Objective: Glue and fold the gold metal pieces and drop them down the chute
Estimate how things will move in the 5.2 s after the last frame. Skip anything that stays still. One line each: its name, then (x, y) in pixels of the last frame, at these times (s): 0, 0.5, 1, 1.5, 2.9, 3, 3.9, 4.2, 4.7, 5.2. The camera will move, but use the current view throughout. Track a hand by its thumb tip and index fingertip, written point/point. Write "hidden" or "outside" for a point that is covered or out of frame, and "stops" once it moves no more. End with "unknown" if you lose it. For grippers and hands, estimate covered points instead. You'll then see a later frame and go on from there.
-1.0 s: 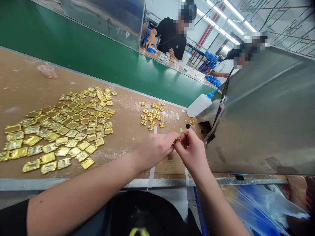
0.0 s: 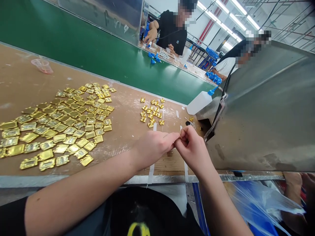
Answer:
gold square plate with ring band attached: (176, 140) (176, 141) (175, 142) (178, 141) (183, 142) (183, 143) (182, 144) (182, 144) (184, 145) (199, 158)
left hand: (175, 143)/(178, 139) (175, 146)/(179, 141) (173, 143)/(178, 140) (178, 146)/(185, 139) (180, 141)/(176, 141) (180, 141)/(176, 141) (181, 142)/(176, 143) (181, 143)/(175, 143) (180, 143)/(178, 144) (191, 160)/(195, 158)
right hand: (179, 141)/(183, 141) (178, 142)/(184, 141) (178, 145)/(181, 142) (182, 144)/(185, 139) (184, 148)/(184, 147) (186, 149)/(185, 148) (183, 149)/(183, 147) (183, 150)/(183, 148) (184, 151)/(185, 150) (202, 168)/(198, 154)

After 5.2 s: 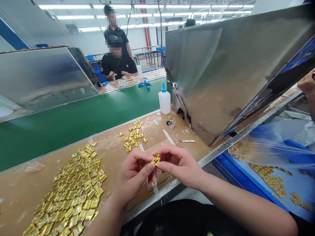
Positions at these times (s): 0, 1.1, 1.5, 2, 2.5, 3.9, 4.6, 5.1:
gold square plate with ring band attached: (156, 160) (175, 170) (174, 166) (171, 166) (171, 167) (166, 173) (164, 168) (160, 178)
left hand: (152, 166)/(152, 162) (174, 180)/(177, 172) (169, 177)/(173, 163) (167, 171)/(172, 161) (167, 171)/(172, 163) (159, 175)/(164, 168) (164, 179)/(160, 177) (161, 179)/(144, 182)
right hand: (158, 167)/(152, 158) (178, 167)/(174, 165) (176, 167)/(173, 163) (174, 166)/(170, 161) (174, 166)/(170, 162) (170, 173)/(164, 166) (166, 176)/(161, 167) (164, 178)/(158, 181)

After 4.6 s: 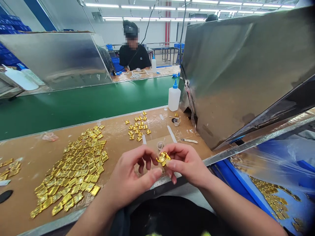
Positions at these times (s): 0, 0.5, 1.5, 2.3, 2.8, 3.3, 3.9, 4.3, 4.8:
gold square plate with ring band attached: (163, 159) (157, 166) (158, 183) (159, 186) (158, 182) (158, 183) (141, 177) (136, 159) hidden
thin wooden glue stick: hidden hidden hidden hidden hidden hidden (167, 156) (177, 144) (178, 145)
left hand: (161, 169)/(157, 165) (158, 167)/(143, 164) (163, 189)/(135, 182) (157, 188)/(133, 194) (153, 186)/(132, 196) (153, 183)/(131, 201) (139, 178)/(107, 202) (130, 161)/(117, 177) (129, 147)/(130, 150)
right hand: (164, 165)/(160, 157) (161, 166)/(155, 169) (167, 185)/(151, 187) (167, 188)/(151, 194) (165, 184)/(152, 190) (164, 183)/(153, 193) (173, 154)/(164, 159) (178, 145)/(175, 146) (178, 148)/(175, 148)

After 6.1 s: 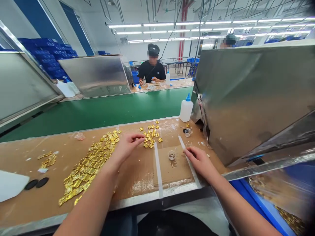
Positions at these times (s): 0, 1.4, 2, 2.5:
thin wooden glue stick: (185, 150) (171, 140) (170, 142) (175, 152)
left hand: (145, 139)/(144, 138) (169, 147)/(169, 141) stops
right hand: (183, 150)/(184, 156) (172, 136)/(177, 145) (171, 137)/(177, 146) (175, 144)/(184, 150)

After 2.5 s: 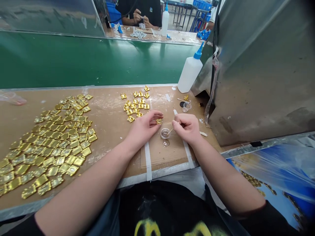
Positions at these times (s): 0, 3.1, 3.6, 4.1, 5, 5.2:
gold square plate: (159, 121) hidden hidden hidden (196, 165) (197, 164)
gold ring band: hidden hidden hidden outside (225, 153) (217, 159)
right hand: (172, 121)/(183, 129) (243, 105)/(240, 102) (247, 93)/(247, 93) outside/(308, 175) (234, 162)/(216, 155) (229, 164)/(209, 158)

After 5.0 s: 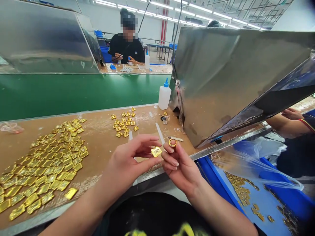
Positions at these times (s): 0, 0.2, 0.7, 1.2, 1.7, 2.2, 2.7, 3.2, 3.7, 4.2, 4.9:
gold square plate: (156, 151) (157, 151) (157, 152) (157, 151) (157, 150) (158, 151) (159, 152) (158, 160) (159, 165) (159, 166) (161, 172)
gold ring band: (173, 142) (168, 146) (173, 141) (172, 140) (179, 138) (183, 139) (183, 139) (169, 153) (158, 160) (159, 161) (167, 174)
left hand: (161, 158)/(159, 141) (163, 158)/(161, 138) (164, 159)/(161, 138) (165, 157)/(161, 137) (166, 156)/(161, 136) (166, 157)/(163, 136) (168, 157)/(163, 137) (164, 166)/(166, 142) (162, 169)/(159, 130) (161, 170)/(160, 131) (166, 185)/(167, 141)
right hand: (175, 146)/(170, 145) (172, 147)/(166, 148) (178, 141)/(174, 143) (175, 140)/(172, 142) (184, 138)/(179, 140) (189, 138)/(185, 143) (188, 139)/(185, 141) (170, 156)/(167, 157) (161, 163)/(158, 165) (163, 167)/(158, 164) (164, 186)/(163, 180)

